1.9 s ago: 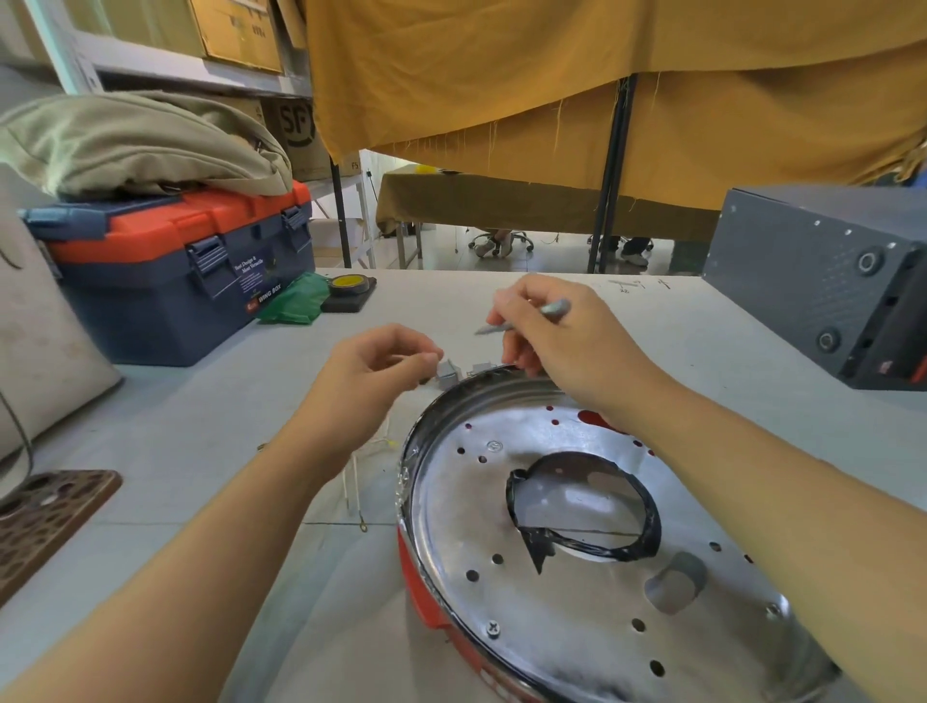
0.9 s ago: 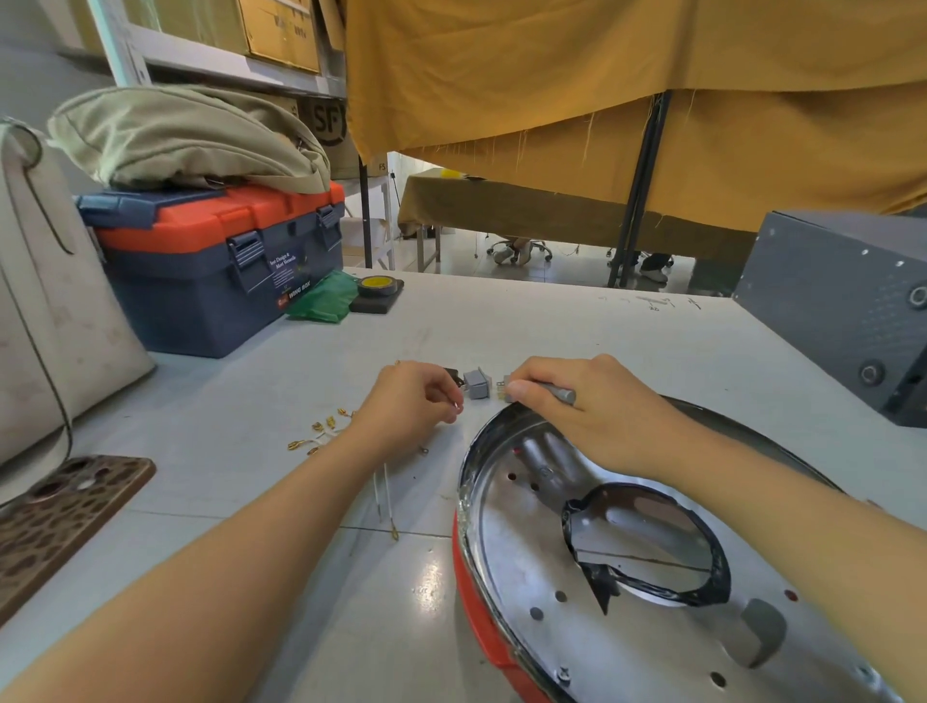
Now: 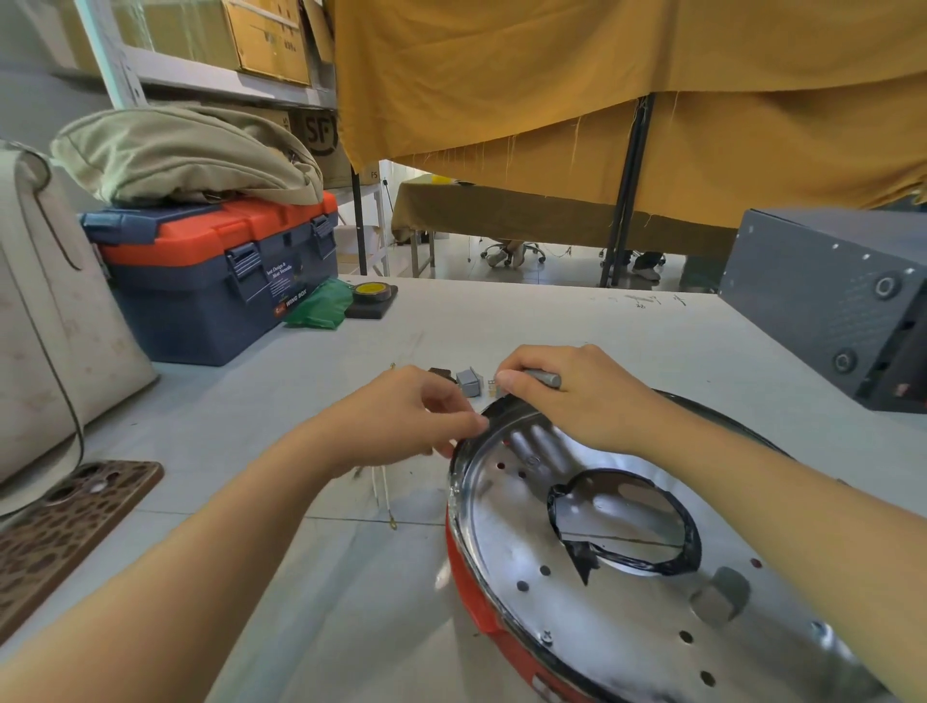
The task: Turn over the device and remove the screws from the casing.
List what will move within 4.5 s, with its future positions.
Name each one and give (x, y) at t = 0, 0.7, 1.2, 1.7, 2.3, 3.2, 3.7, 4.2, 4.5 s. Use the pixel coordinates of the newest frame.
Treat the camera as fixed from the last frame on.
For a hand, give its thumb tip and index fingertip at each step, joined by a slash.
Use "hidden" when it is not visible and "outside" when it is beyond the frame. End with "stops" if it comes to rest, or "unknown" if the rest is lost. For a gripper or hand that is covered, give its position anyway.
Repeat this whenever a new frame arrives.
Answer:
round red cooker casing with metal plate: (655, 558) (626, 534) (627, 512) (631, 541) (636, 540) (657, 547) stops
slim gray screwdriver: (539, 378) (576, 455) (560, 463) (627, 446) (634, 448) (557, 398) (525, 413) (513, 415) (506, 414)
small silver screw: (546, 636) (546, 636) (546, 636) (546, 636) (546, 636) (546, 636) (483, 476) stops
left hand: (487, 417)/(481, 428) (487, 400)/(485, 406) (475, 449)/(470, 426) (482, 422)/(499, 413) (493, 414)/(508, 410) (492, 399)/(500, 426) (488, 409)/(513, 434) (488, 409)/(518, 426) (489, 411)/(513, 438)
right hand: (497, 371)/(491, 389) (533, 456)/(507, 459) (532, 476)/(513, 463) (606, 454)/(579, 457) (619, 453)/(593, 456) (527, 357)/(517, 424) (498, 397)/(514, 427) (473, 404)/(506, 425) (474, 383)/(494, 428)

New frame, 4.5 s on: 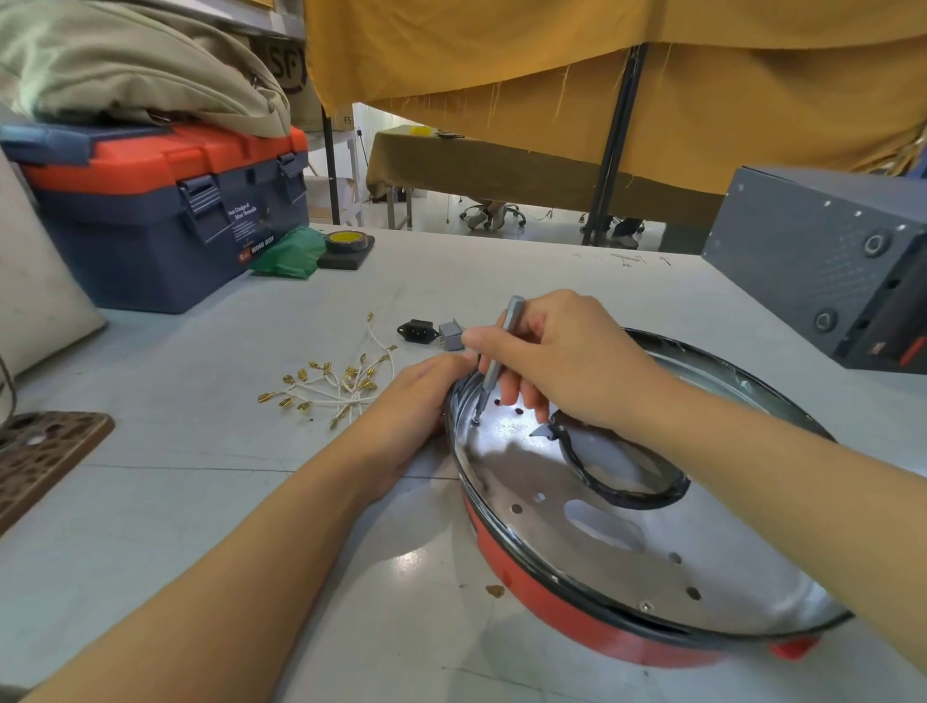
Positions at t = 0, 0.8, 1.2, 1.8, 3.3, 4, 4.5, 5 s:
left hand: (476, 359)/(501, 387) (475, 358)/(506, 381) (480, 349)/(518, 380) (475, 354)/(503, 385) (482, 351)/(514, 382) (482, 355)/(507, 380) stops
right hand: (463, 325)/(483, 374) (458, 325)/(511, 379) (456, 333)/(503, 381) (458, 334)/(483, 365) (464, 311)/(490, 356) (475, 325)/(483, 371) (475, 319)/(485, 367) (476, 306)/(518, 382)

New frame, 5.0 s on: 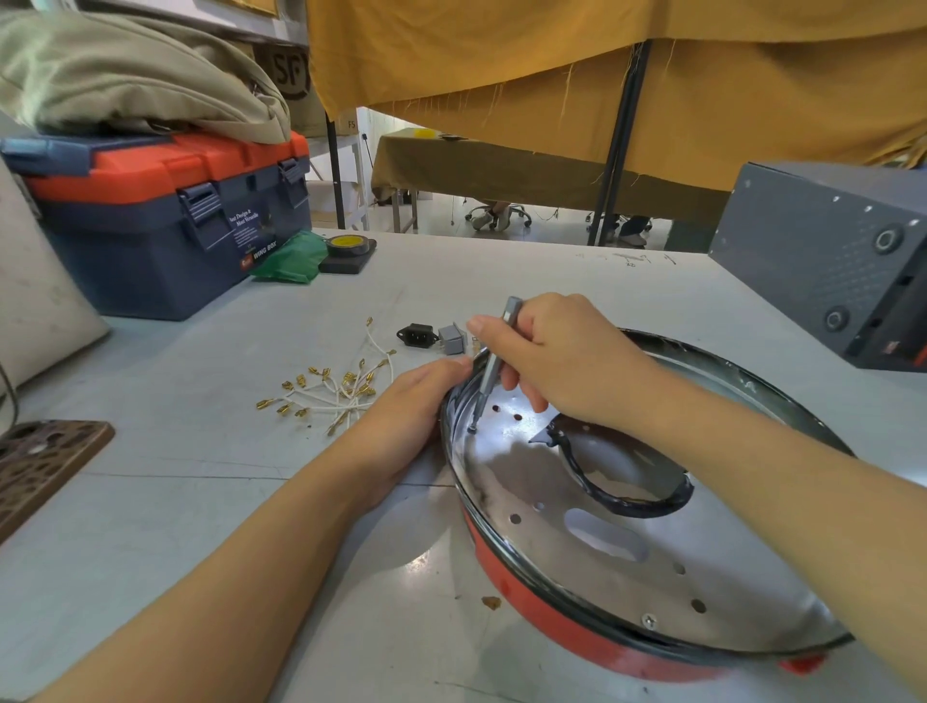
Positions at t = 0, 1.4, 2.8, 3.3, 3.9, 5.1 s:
left hand: (470, 359)/(499, 386) (474, 364)/(496, 394) (478, 359)/(505, 389) (475, 363)/(493, 396) (475, 361)/(505, 390) (482, 417)/(485, 409)
right hand: (470, 310)/(513, 388) (468, 335)/(473, 376) (480, 347)/(485, 377) (461, 316)/(471, 379) (483, 346)/(488, 367) (491, 352)/(498, 373)

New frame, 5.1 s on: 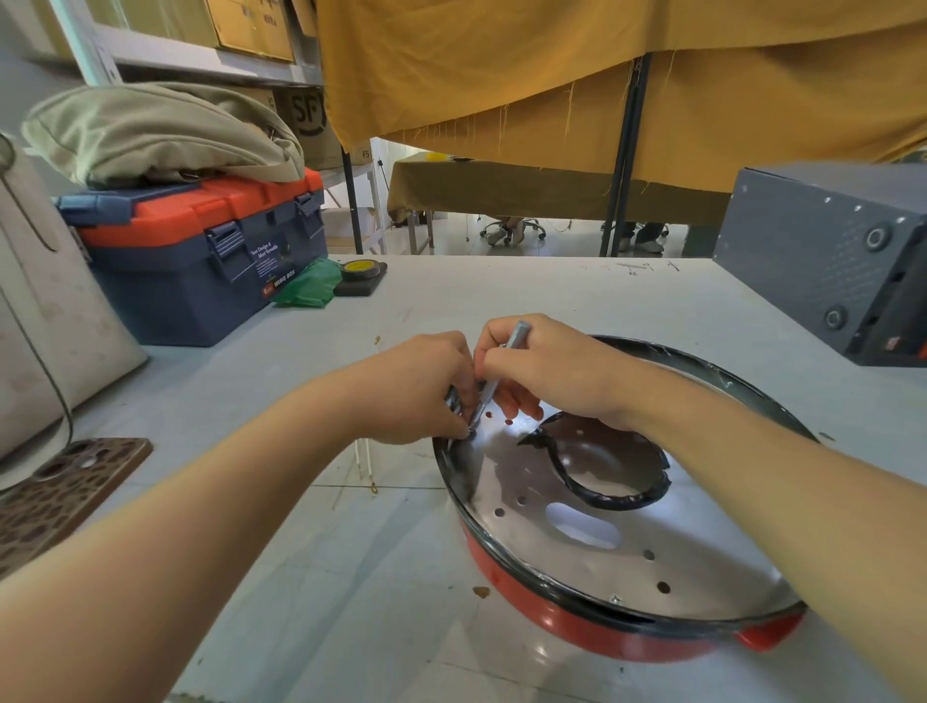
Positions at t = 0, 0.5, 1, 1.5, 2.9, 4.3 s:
slim gray screwdriver: (495, 377) (496, 376) (500, 377) (505, 369) (500, 322) (521, 402)
small silver screw: (471, 433) (472, 433) (471, 432) (473, 426) (420, 381) hidden
left hand: (475, 423)/(479, 416) (478, 421)/(479, 410) (476, 423)/(480, 415) (477, 419)/(473, 420) (412, 378)/(424, 379) (460, 407)/(439, 429)
right hand: (479, 363)/(484, 382) (481, 367)/(484, 386) (457, 326)/(486, 394) (465, 311)/(496, 390) (463, 325)/(455, 334) (510, 452)/(492, 426)

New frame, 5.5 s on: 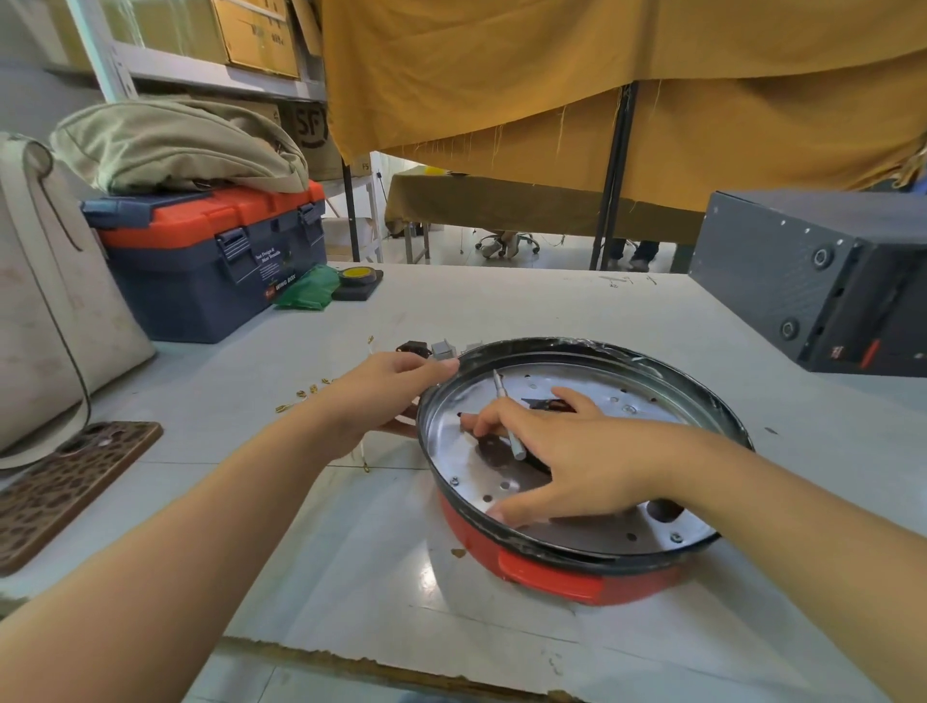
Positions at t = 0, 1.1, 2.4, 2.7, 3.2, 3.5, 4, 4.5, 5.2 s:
round red cooker casing with metal plate: (582, 467) (608, 501) stops
slim gray screwdriver: (508, 419) (490, 351) (480, 373) (474, 371) (458, 371) stops
small silver screw: (455, 481) (455, 481) (445, 422) stops
left hand: (459, 356)/(459, 380) (470, 374)/(495, 390) (468, 367)/(487, 404) (470, 365)/(485, 402) (464, 366)/(467, 414) (460, 360)/(477, 401) (462, 358)/(486, 398) (463, 363)/(474, 403) (459, 365)/(477, 410)
right hand: (477, 504)/(464, 426) (463, 331)/(465, 368) (462, 352)/(467, 382) (447, 357)/(463, 380) (427, 364)/(445, 377) (429, 365)/(447, 379) (433, 359)/(456, 384) (428, 364)/(449, 386) (432, 365)/(440, 394)

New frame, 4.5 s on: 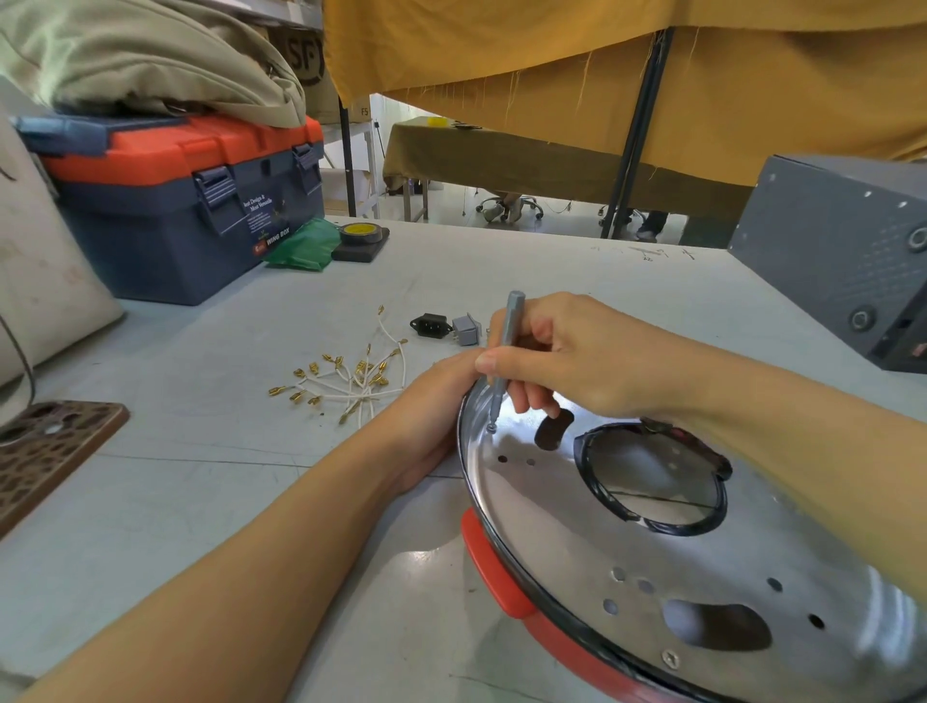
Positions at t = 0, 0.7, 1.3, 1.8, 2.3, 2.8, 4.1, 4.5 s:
slim gray screwdriver: (504, 359) (501, 358) (501, 359) (501, 359) (517, 366) (507, 357) (520, 360) (524, 362)
right hand: (470, 352)/(496, 381) (474, 353)/(483, 390) (480, 317)/(518, 379) (465, 329)/(527, 395) (487, 358)/(525, 387) (490, 360)/(497, 377) (502, 345)/(505, 376) (475, 326)/(499, 388)

